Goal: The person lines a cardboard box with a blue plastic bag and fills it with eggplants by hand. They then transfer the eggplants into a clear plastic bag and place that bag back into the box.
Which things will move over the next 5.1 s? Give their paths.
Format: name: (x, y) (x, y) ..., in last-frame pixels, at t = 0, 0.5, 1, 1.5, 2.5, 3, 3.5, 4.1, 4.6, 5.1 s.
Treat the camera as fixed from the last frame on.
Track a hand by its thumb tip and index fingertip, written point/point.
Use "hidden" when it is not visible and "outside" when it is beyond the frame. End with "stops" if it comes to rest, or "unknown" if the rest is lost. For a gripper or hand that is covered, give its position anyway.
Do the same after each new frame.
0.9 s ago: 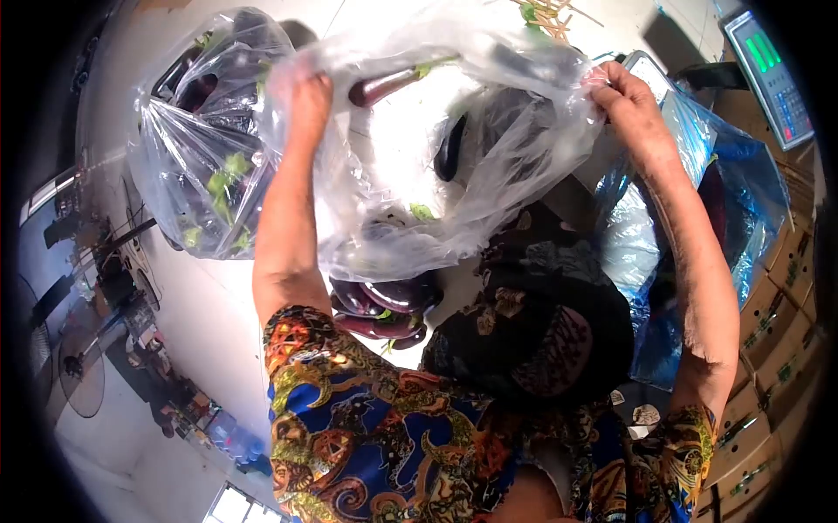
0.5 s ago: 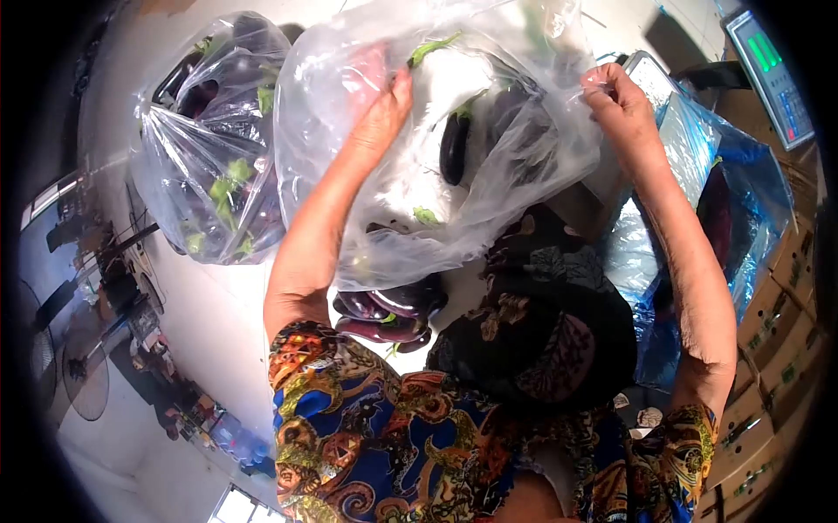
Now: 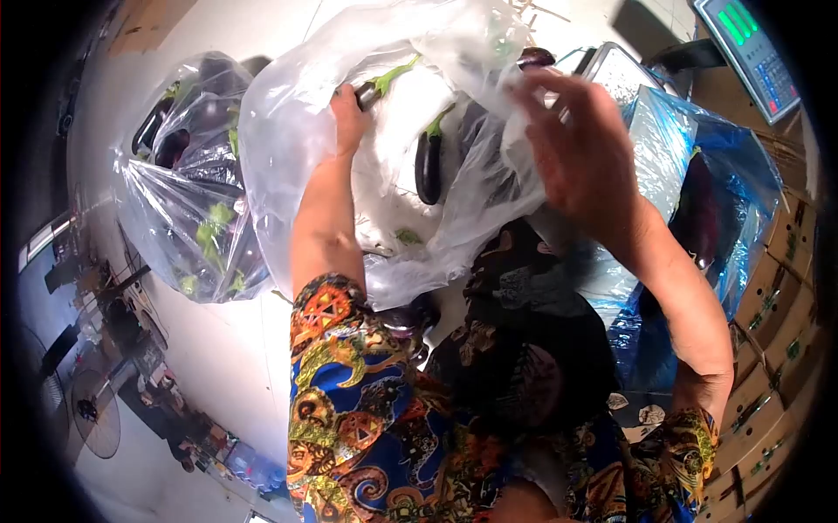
empty clear plastic bag: (393, 157) (393, 157) (393, 157) (393, 157) (393, 170) (413, 146) (322, 206) (363, 265) (398, 192) (391, 195)
large purple eggplant with long green stem: (365, 95) (434, 211) (475, 211) (703, 291) (709, 289) (694, 292) (699, 279) (704, 276) stops
small dark eggplant: (429, 166) (422, 176) (410, 191) (393, 214) (372, 334) (372, 334) (372, 334) hidden hidden hidden
left hand: (371, 108)/(355, 94) (416, 165)/(438, 143) (431, 172)/(423, 168) (391, 210)/(369, 178) (324, 245)/(315, 230) (427, 213)/(415, 199) (281, 198)/(283, 176) (278, 340)/(264, 316) (407, 212)/(403, 200) (438, 222)/(438, 209)
right hand: (543, 138)/(518, 101) (454, 137)/(453, 136) (479, 122)/(458, 98) (688, 113)/(658, 99) (740, 230)/(729, 203) (726, 248)/(734, 210) (719, 239)/(744, 208) (493, 231)/(456, 204) (515, 247)/(503, 234) (486, 233)/(495, 220)

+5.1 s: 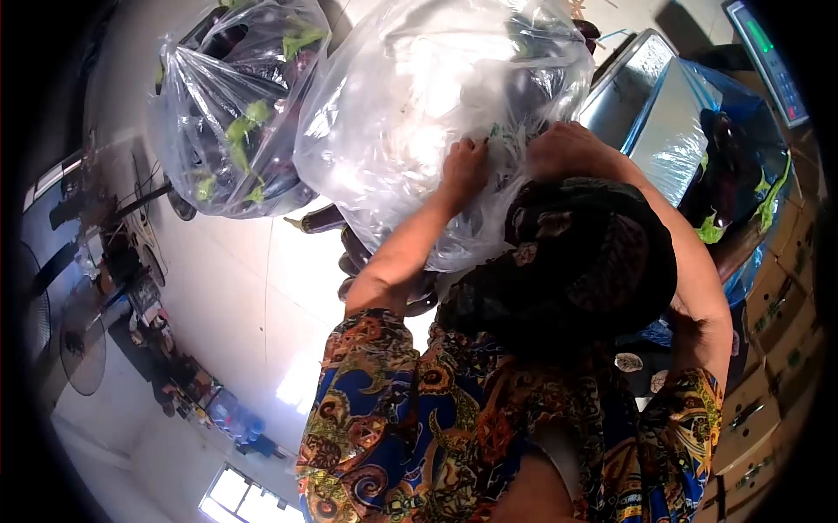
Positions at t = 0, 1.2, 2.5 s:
empty clear plastic bag: (439, 124) (410, 89) (505, 15)
left hand: (479, 163)/(481, 150) (479, 145)/(475, 143) (485, 75)/(458, 66)
right hand: (534, 169)/(544, 161) (555, 56)/(563, 40) (556, 99)/(533, 71)

